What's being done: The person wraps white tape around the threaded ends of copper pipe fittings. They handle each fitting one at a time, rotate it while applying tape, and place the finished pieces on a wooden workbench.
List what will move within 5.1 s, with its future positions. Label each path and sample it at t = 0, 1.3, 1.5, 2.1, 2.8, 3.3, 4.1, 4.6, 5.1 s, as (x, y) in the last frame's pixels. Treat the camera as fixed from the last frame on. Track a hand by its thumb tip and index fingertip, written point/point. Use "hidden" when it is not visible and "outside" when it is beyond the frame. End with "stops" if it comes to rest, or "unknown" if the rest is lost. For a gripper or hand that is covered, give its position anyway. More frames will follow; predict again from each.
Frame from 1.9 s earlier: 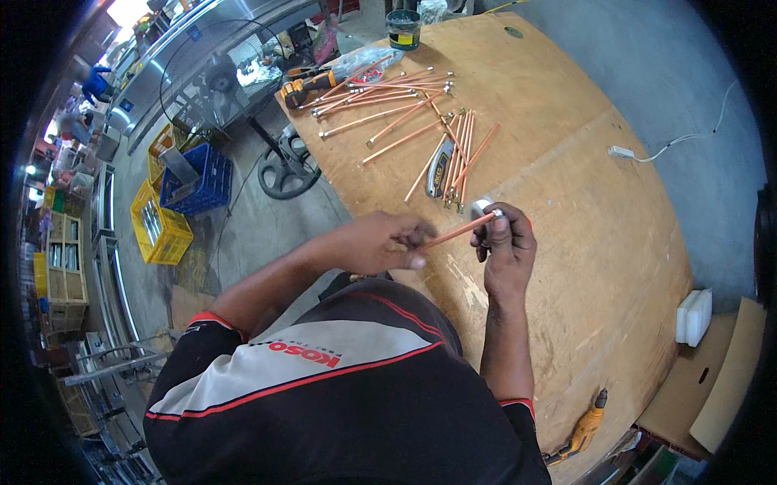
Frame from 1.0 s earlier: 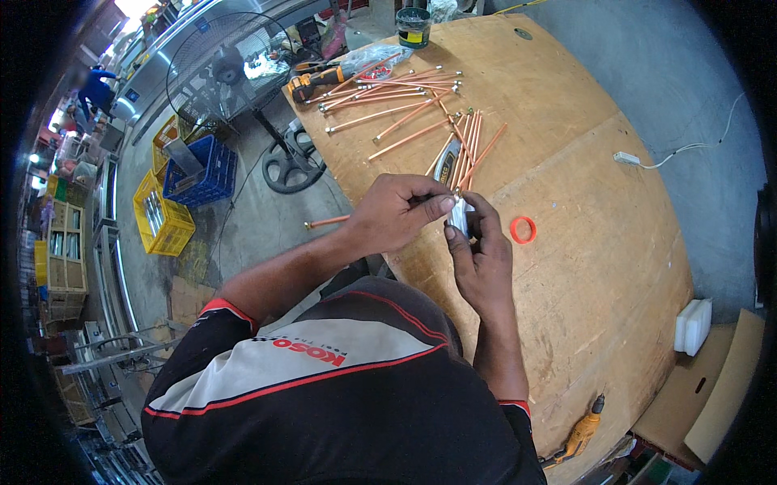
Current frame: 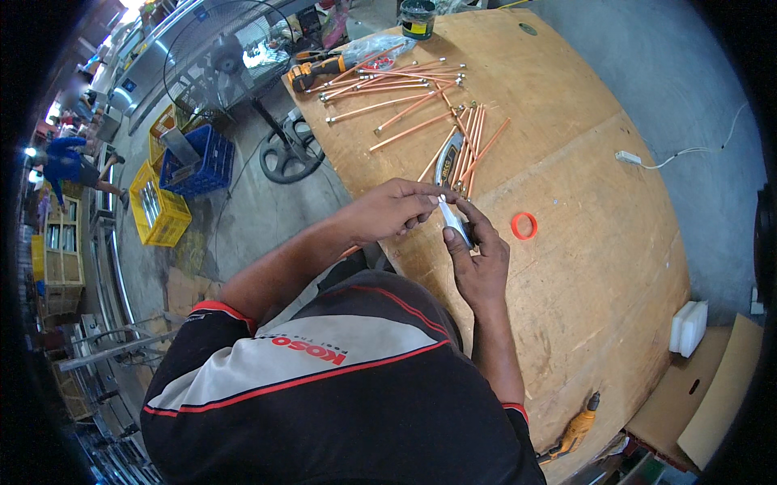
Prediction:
white thread seal tape roll: (456, 224) (457, 231) (463, 221) (448, 228) (454, 206) (437, 232) (460, 203) (439, 227) (455, 224)
copper pipe with end nuts: (358, 249) (338, 231) (350, 227) (326, 213) (330, 196) (323, 185) (332, 184) stops
left hand: (435, 200)/(451, 201) (436, 225)/(436, 216) (435, 242)/(431, 232) (434, 227)/(433, 215) (416, 239)/(419, 229) (413, 211)/(418, 200) (419, 230)/(422, 219) (420, 212)/(423, 203) (420, 213)/(419, 207)
right hand: (445, 232)/(459, 205) (443, 242)/(457, 205) (451, 232)/(467, 190) (461, 243)/(466, 192) (481, 212)/(479, 162) (472, 246)/(470, 182) (489, 218)/(492, 160) (448, 252)/(472, 179) (504, 244)/(489, 169)

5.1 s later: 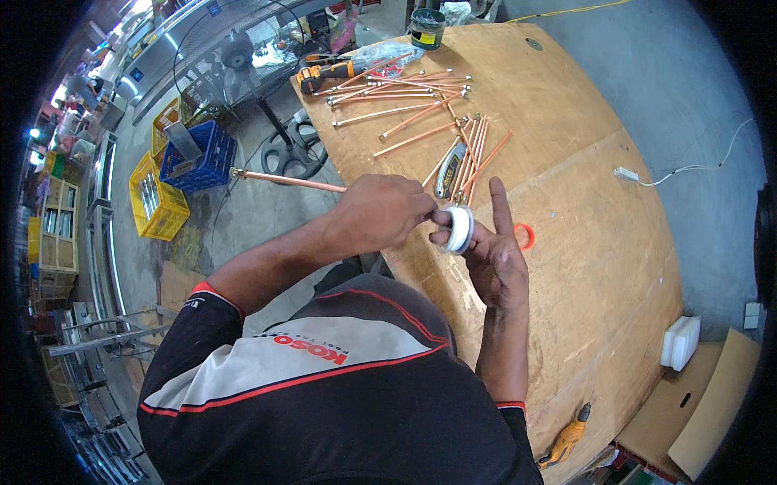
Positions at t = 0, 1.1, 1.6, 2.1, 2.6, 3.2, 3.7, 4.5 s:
white thread seal tape roll: (458, 229) (446, 236) (465, 211) (436, 214) (424, 219) (409, 224) (431, 187) (424, 216)
copper pipe with end nuts: (338, 189) (336, 188) (340, 199) (343, 200) (360, 115) (368, 158) (421, 199) (414, 219)
left hand: (423, 218)/(422, 213) (422, 217)/(425, 211) (421, 239)/(428, 229) (419, 204)/(433, 193) (371, 114)/(379, 105) (331, 78)/(335, 75) (400, 152)/(407, 137) (388, 250)/(406, 222)
right hand: (505, 249)/(491, 179) (475, 274)/(475, 187) (496, 238)/(490, 165) (438, 206)/(431, 203) (420, 189)/(415, 177) (387, 244)/(400, 243) (412, 188)/(412, 205) (395, 229)/(404, 225)

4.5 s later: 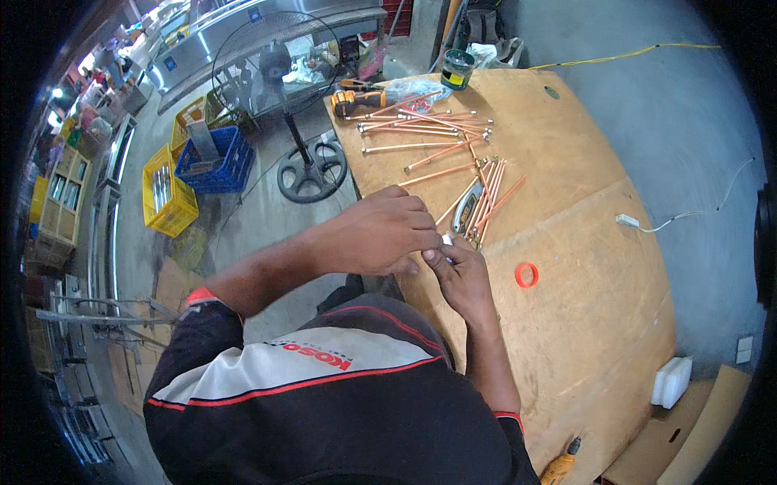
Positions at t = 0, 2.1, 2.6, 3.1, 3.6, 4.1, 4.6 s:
white thread seal tape roll: (447, 245) (550, 218) (521, 222) (546, 168) (445, 204) (463, 180) (463, 184)
copper pipe with end nuts: (439, 246) (531, 245) (499, 245) (523, 197) (385, 46) (454, 167) (447, 154)
left hand: (415, 271)/(434, 247) (455, 278)/(461, 268) (444, 264)/(470, 246) (504, 206)/(511, 186) (392, 56)/(406, 62) (462, 185)/(463, 174) (460, 172)/(458, 174)
right hand: (421, 254)/(427, 251) (587, 239)/(571, 229) (551, 237)/(540, 232) (582, 199)/(565, 189) (445, 204)/(445, 188) (460, 191)/(504, 152) (457, 194)/(477, 158)

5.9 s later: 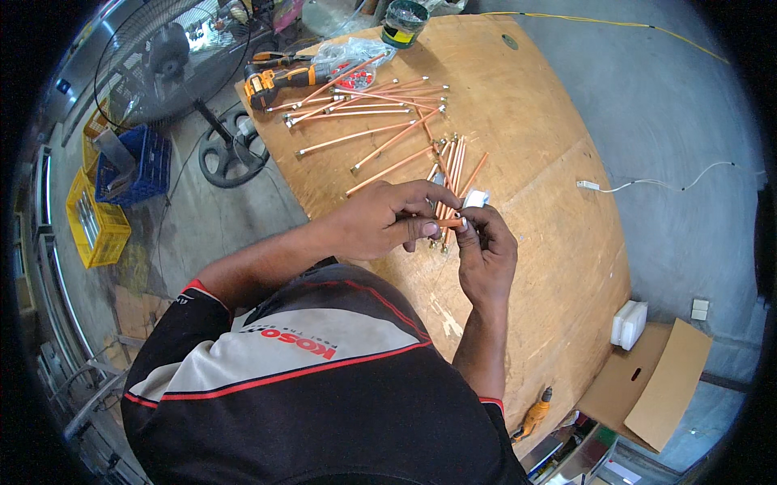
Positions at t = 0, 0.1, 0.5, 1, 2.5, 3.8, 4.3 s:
white thread seal tape roll: (476, 201) (476, 201) (475, 201) (453, 216) (446, 227) (445, 208) (459, 222)
copper pipe with end nuts: (442, 223) (442, 224) (446, 222) (344, 195) (341, 181) (333, 184) (338, 188)
left hand: (439, 230)/(454, 201) (440, 229)/(456, 206) (439, 222)/(462, 209) (428, 206)/(445, 197) (428, 212)/(441, 206) (425, 216)/(437, 211) (417, 224)/(421, 218)
right hand: (457, 221)/(458, 215) (457, 221)/(460, 215) (460, 219)/(459, 214) (441, 226)/(460, 187) (446, 233)/(469, 192) (449, 215)/(459, 180) (444, 232)/(479, 184)

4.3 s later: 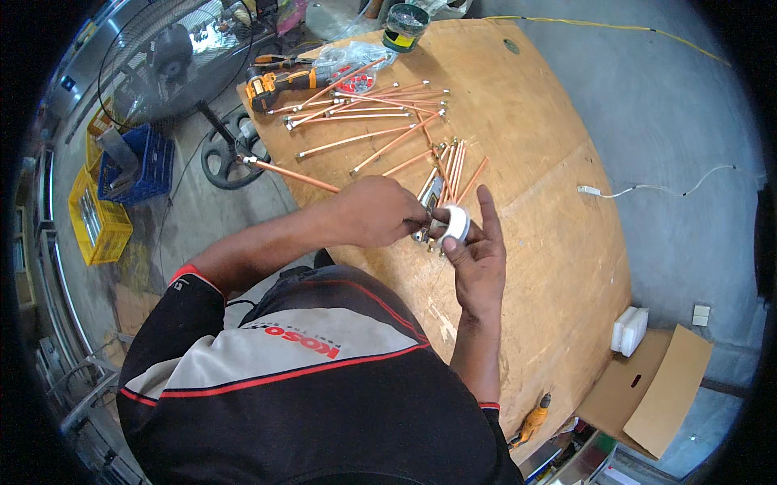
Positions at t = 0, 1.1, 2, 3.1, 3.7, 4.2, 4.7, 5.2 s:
white thread seal tape roll: (455, 226) (457, 219) (431, 229) (440, 218) (440, 232) (428, 220) (416, 208) (419, 215)
copper pipe with end nuts: (335, 190) (336, 191) (331, 187) (328, 189) (335, 183) (327, 184) (328, 203) (348, 80)
left hand: (413, 227)/(417, 222) (415, 229)/(411, 223) (418, 215)/(415, 212) (414, 229)/(416, 223) (411, 224)/(407, 218) (416, 218)/(432, 207) (405, 201)/(417, 190) (355, 89)/(360, 80)
right hand: (439, 236)/(476, 188) (446, 229)/(479, 186) (424, 241)/(449, 196) (459, 220)/(455, 186) (479, 234)/(472, 192) (426, 227)/(450, 187) (420, 201)/(414, 202) (426, 210)/(420, 203)

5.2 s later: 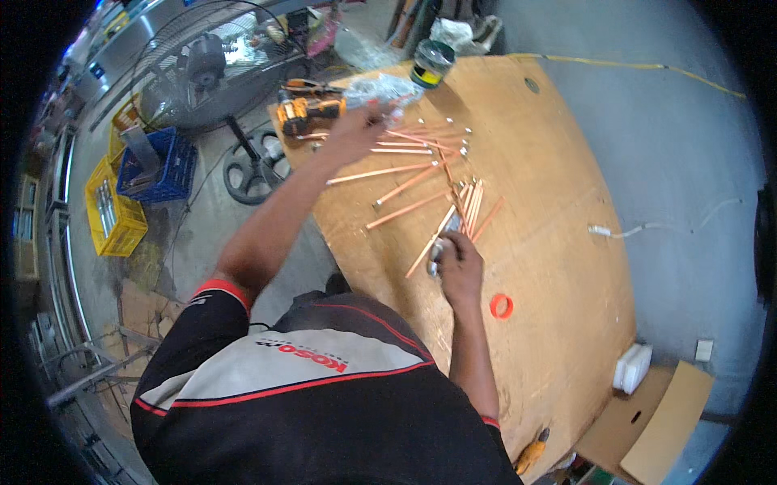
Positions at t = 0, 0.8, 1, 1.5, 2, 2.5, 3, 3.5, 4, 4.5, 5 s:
white thread seal tape roll: (437, 251) (451, 303) (448, 303) (433, 284) (408, 285) (405, 325) (359, 325) (352, 345) (370, 354) (399, 330) (402, 338)
copper pipe with end nuts: (379, 115) (387, 174) stops
copper pipe with end nuts: (407, 210) (429, 199) (418, 201) (417, 225) (383, 298) (385, 348) (349, 354) (266, 400) (362, 354) (377, 352) (299, 370)
left hand: (386, 125)/(390, 116) (412, 215)/(418, 201) (403, 213)/(411, 199) (411, 227)/(418, 226) (387, 311)/(392, 283) (375, 354)/(378, 337) (357, 356)/(352, 332) (365, 361)/(364, 342) (359, 371)/(368, 354) (374, 366)/(380, 349) (391, 351)/(400, 335)
right hand: (444, 247)/(438, 240) (454, 301)/(451, 295) (450, 300)/(446, 295) (435, 281)/(429, 276) (413, 275)/(404, 273) (426, 316)/(416, 314) (363, 332)/(360, 327) (361, 357)/(353, 345) (365, 368)/(356, 333) (391, 350)/(386, 340) (399, 345)/(390, 333)

